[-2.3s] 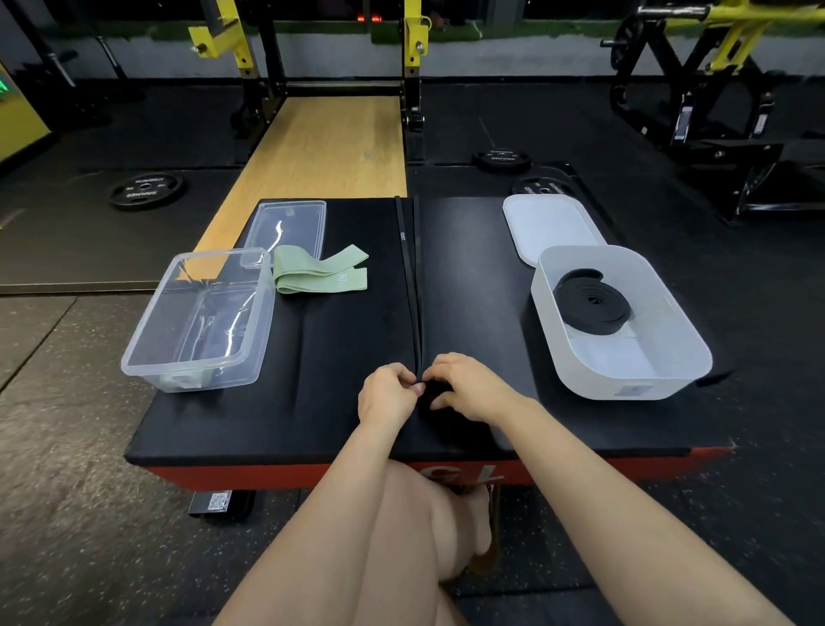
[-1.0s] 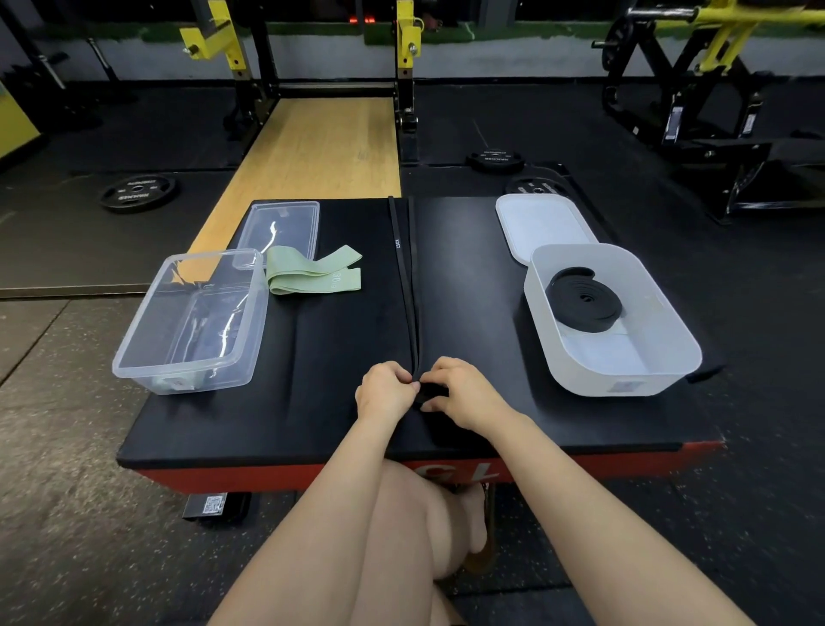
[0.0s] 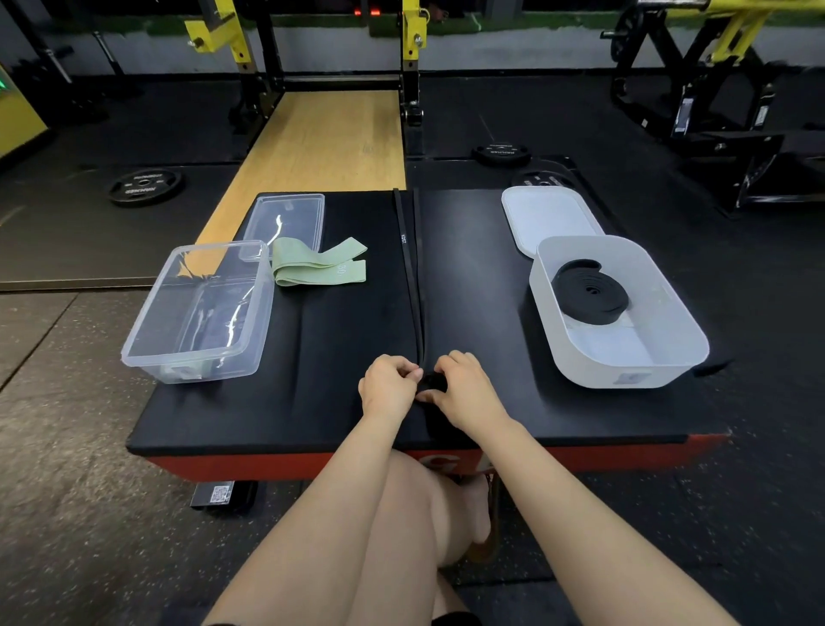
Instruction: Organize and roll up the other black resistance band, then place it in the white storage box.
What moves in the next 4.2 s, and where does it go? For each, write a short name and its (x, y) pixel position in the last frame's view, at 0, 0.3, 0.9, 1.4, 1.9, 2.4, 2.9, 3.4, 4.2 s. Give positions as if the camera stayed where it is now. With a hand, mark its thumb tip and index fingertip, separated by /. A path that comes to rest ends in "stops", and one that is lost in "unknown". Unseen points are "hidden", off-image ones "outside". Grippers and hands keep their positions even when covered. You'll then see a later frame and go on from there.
right hand: (417, 388)/(437, 372) (420, 394)/(428, 366) (415, 393)/(439, 365) (416, 392)/(429, 364) (427, 395)/(418, 360) (416, 384)/(435, 364) (421, 388)/(430, 360) (424, 393)/(426, 359) (419, 385)/(435, 362)

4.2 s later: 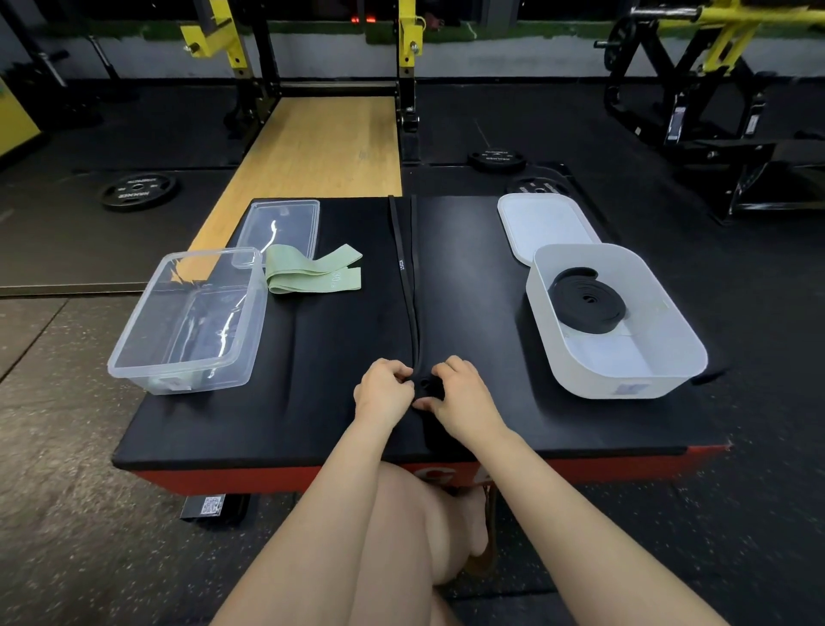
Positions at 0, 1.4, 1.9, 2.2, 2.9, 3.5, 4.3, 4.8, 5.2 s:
right hand: (415, 395)/(431, 372) (412, 397)/(430, 368) (421, 406)/(419, 361) (418, 403)/(439, 364) (414, 402)/(423, 363) (421, 406)/(421, 359) (419, 403)/(419, 360) (422, 403)/(436, 362) (406, 391)/(433, 367)

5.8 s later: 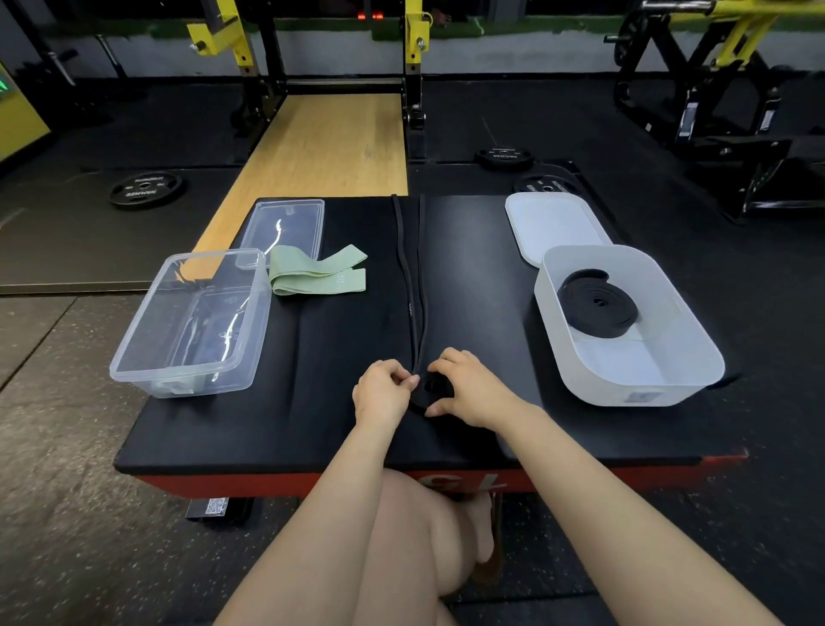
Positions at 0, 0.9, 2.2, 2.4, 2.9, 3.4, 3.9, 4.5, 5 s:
left hand: (415, 374)/(410, 383) (413, 376)/(411, 374) (410, 381)/(411, 360) (410, 383)/(415, 365) (411, 376)/(409, 379) (411, 377)/(408, 367) (408, 377)/(408, 367) (413, 379)/(413, 356) (408, 373)/(411, 370)
right hand: (421, 410)/(425, 364) (410, 394)/(438, 366) (410, 399)/(437, 373) (412, 401)/(434, 371) (424, 411)/(424, 359) (431, 411)/(419, 359) (408, 399)/(441, 364) (416, 400)/(429, 353) (429, 406)/(419, 356)

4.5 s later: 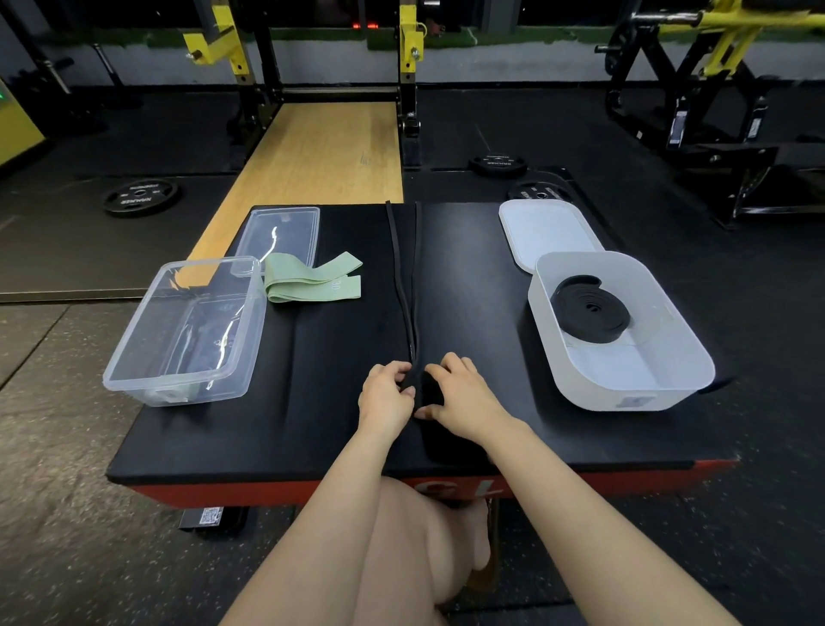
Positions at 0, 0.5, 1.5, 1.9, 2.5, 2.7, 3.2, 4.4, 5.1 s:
left hand: (408, 385)/(408, 363) (403, 380)/(406, 376) (402, 383)/(402, 359) (400, 375)/(402, 368) (400, 379)/(403, 358) (400, 379)/(404, 360) (398, 379)/(403, 358) (400, 394)/(397, 374) (400, 388)/(401, 381)
right hand: (411, 407)/(424, 360) (424, 413)/(414, 362) (406, 397)/(440, 366) (410, 400)/(435, 355) (418, 407)/(422, 351) (418, 406)/(423, 348) (407, 395)/(434, 354) (429, 420)/(412, 364) (406, 417)/(440, 370)

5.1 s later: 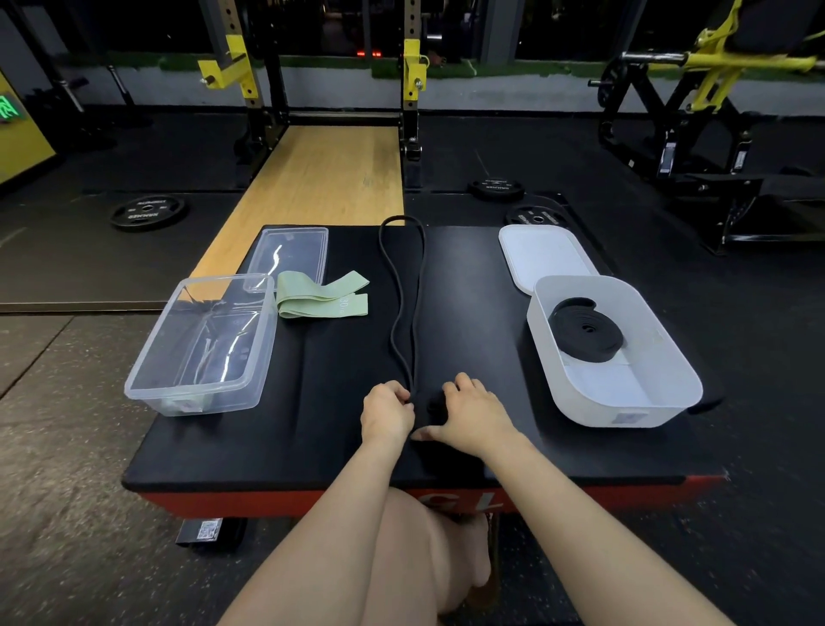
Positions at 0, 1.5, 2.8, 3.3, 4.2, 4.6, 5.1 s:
left hand: (405, 402)/(406, 395) (398, 402)/(399, 393) (401, 395)/(403, 393) (396, 401)/(398, 386) (394, 397)/(396, 385) (394, 397)/(398, 379) (401, 393)/(402, 393)
right hand: (412, 430)/(444, 385) (423, 435)/(413, 382) (409, 425)/(428, 387) (414, 428)/(424, 386) (420, 433)/(426, 374) (394, 416)/(435, 379) (412, 431)/(426, 380)

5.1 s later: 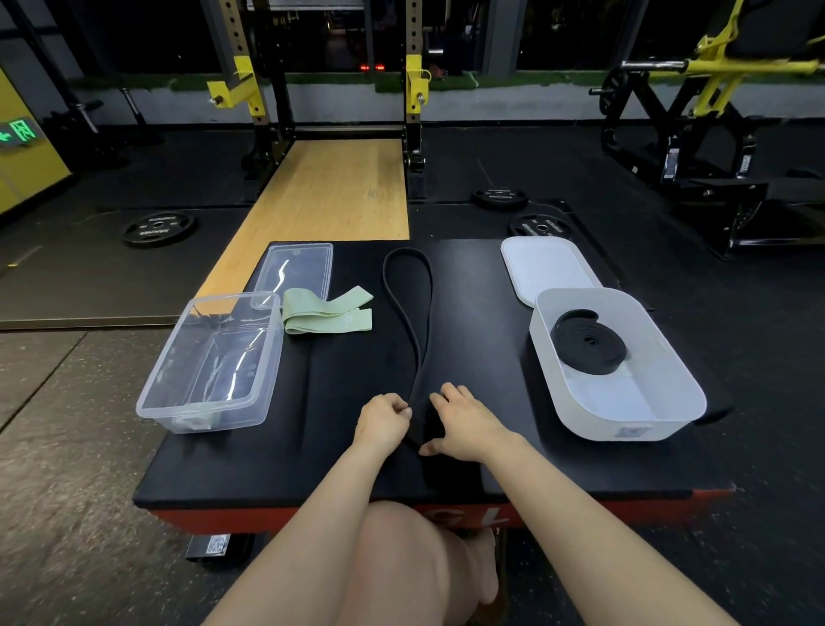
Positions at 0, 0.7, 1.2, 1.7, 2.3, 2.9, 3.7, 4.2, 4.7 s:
left hand: (405, 408)/(406, 408) (402, 415)/(406, 394) (407, 413)/(403, 404) (408, 412)/(409, 391) (402, 406)/(401, 409) (400, 407)/(401, 396) (401, 415)/(404, 396) (404, 408)/(401, 407) (402, 408)/(405, 394)
right hand: (416, 446)/(430, 395) (436, 450)/(420, 394) (439, 451)/(432, 390) (407, 437)/(435, 395) (427, 447)/(418, 386) (423, 445)/(442, 390) (415, 441)/(430, 388) (427, 445)/(421, 386) (409, 434)/(447, 392)

